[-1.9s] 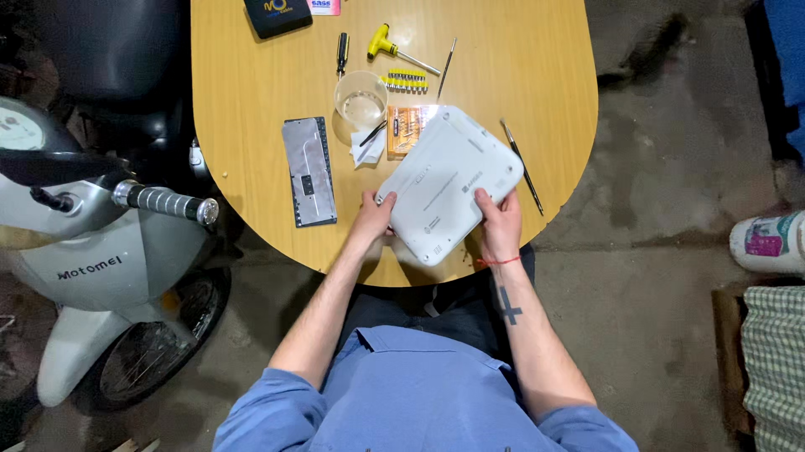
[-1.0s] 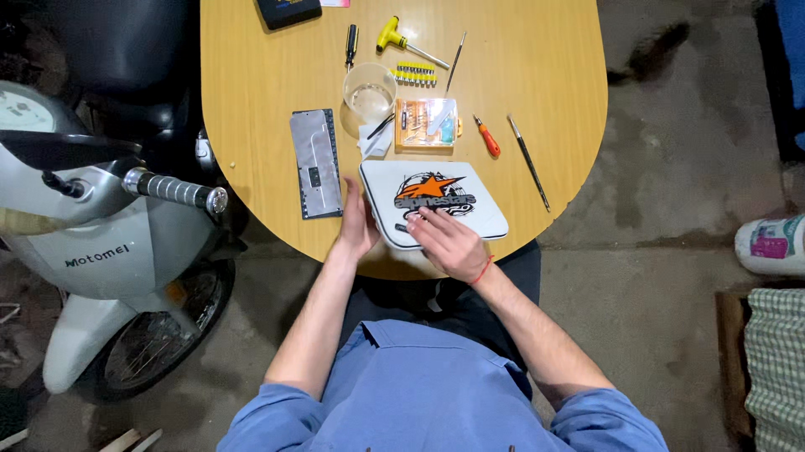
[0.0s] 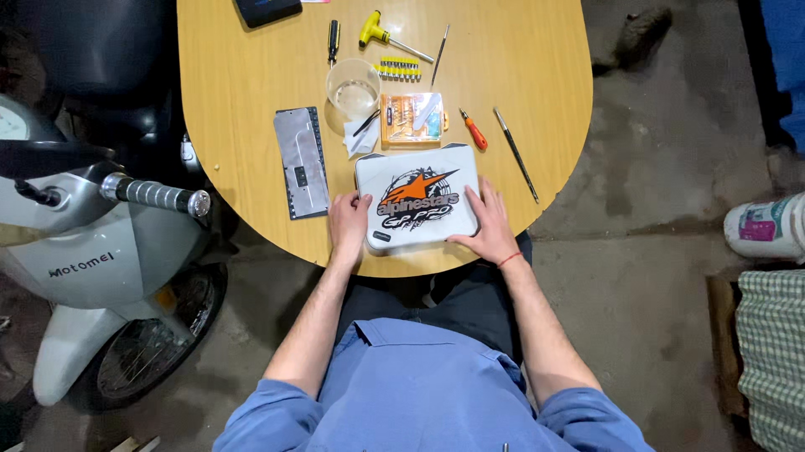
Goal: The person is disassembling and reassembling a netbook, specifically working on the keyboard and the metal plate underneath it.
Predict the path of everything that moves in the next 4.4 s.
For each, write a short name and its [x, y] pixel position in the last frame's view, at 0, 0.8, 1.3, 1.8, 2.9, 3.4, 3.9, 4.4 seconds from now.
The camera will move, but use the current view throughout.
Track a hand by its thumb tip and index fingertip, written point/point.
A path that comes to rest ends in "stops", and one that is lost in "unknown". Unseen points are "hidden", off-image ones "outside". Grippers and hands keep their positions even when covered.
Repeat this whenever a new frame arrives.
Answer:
white netbook with sticker on lid: [419, 197] [416, 187] [417, 181] [420, 168] [412, 151] stops
left hand: [367, 197]/[361, 196] [414, 238]/[423, 206] [409, 221]/[415, 208] [406, 93]/[402, 89] [319, 157]/[317, 147] [337, 201]/[298, 174] [332, 205]/[287, 179] [323, 201]/[312, 191]
right hand: [444, 241]/[465, 185] [445, 236]/[481, 179] [454, 226]/[476, 186] [458, 223]/[478, 184] [454, 227]/[473, 187] [457, 222]/[470, 189] stops

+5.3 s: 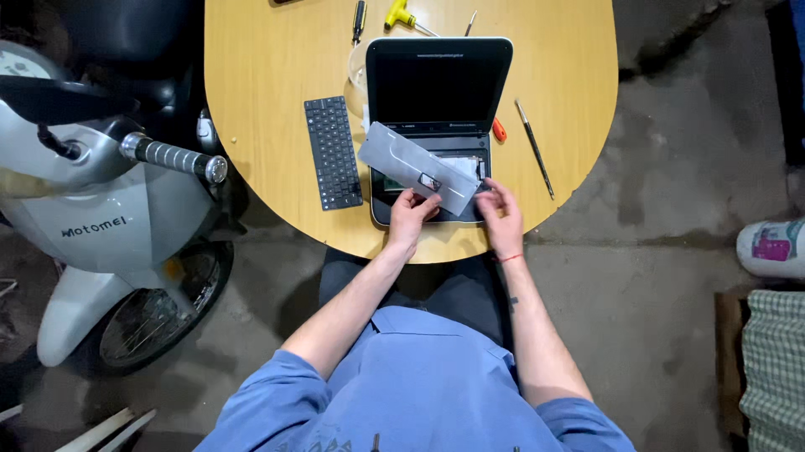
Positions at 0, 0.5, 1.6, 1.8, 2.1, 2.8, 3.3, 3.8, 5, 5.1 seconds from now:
silver metal keyboard plate: [419, 168] [433, 172] [431, 156] [425, 165] [416, 161] [401, 165] [400, 155] [409, 153] stops
left hand: [441, 194]/[430, 189] [400, 188]/[397, 185] [385, 164]/[365, 137] [383, 168]/[380, 157] [371, 169]/[368, 161] [357, 178]/[353, 168] [364, 167]/[350, 145] [378, 166]/[365, 147] [376, 163]/[365, 151] [377, 159]/[366, 147]
right hand: [477, 200]/[487, 177] [489, 179]/[494, 163] [475, 160]/[453, 146] [459, 161]/[438, 151] [466, 165]/[470, 140] [430, 190]/[430, 177] [429, 186]/[428, 170] stops

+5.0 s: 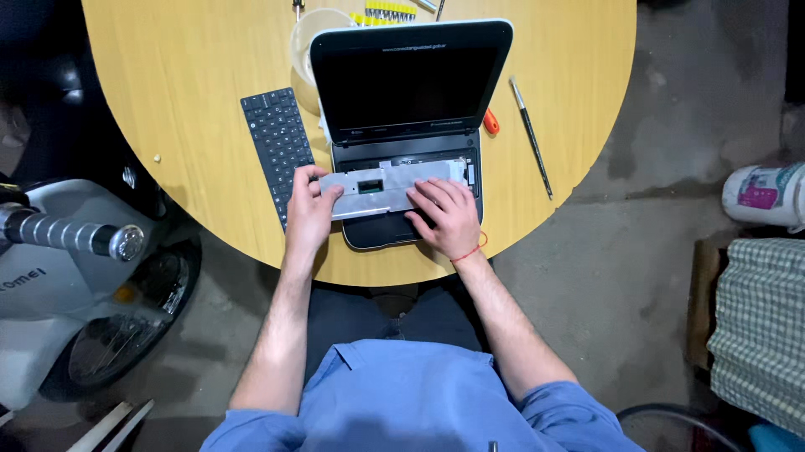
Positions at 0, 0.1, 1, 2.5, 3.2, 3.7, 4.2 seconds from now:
silver metal keyboard plate: [385, 187] [386, 185] [399, 181] stops
left hand: [342, 190]/[327, 174] [342, 186]/[327, 170] [355, 180]/[340, 165] [369, 183]/[348, 170] [375, 180]/[354, 168] [373, 181]/[350, 169] [368, 177]/[346, 166]
right hand: [406, 210]/[407, 192] [408, 208]/[407, 190] [443, 187]/[469, 170] [437, 187]/[445, 170] [435, 189]/[445, 171] [435, 188]/[443, 169] [431, 189]/[438, 170]

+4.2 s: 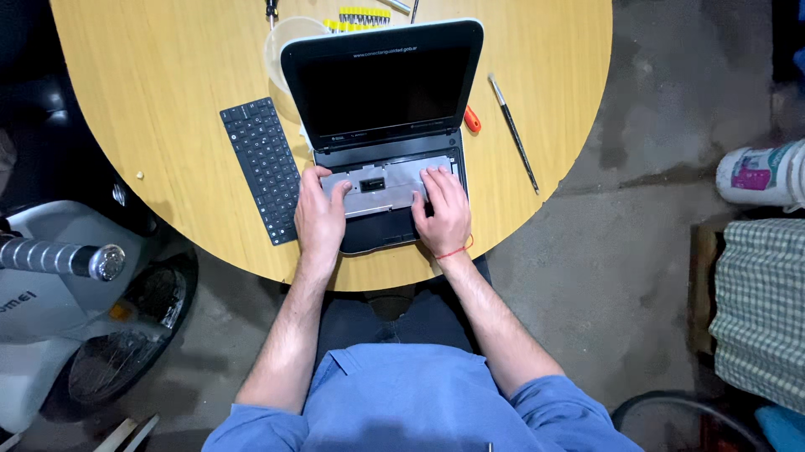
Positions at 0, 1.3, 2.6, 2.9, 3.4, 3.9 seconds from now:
left hand: [350, 183]/[328, 173] [352, 186]/[333, 179] [355, 186]/[335, 182] [358, 191]/[336, 186] [371, 218]/[348, 183] [365, 214]/[350, 181]

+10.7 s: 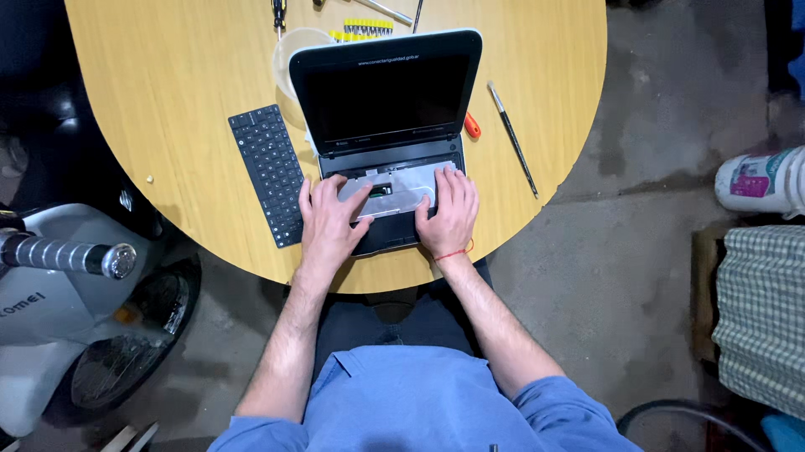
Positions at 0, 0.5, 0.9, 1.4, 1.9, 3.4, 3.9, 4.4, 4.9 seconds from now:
left hand: [372, 218]/[370, 191] [369, 217]/[368, 191] [370, 209]/[371, 190] [374, 209]/[372, 188] [390, 208]/[383, 183] [392, 207]/[393, 183] [385, 207]/[387, 183] [398, 204]/[408, 184] [441, 210]/[454, 189]
right hand: [426, 196]/[435, 172] [427, 196]/[436, 171] [427, 196]/[438, 171] [426, 197]/[436, 172] [424, 196]/[434, 172] [432, 190]/[438, 169] [433, 191]/[439, 169] [436, 190]/[437, 173] [466, 171]/[475, 149]

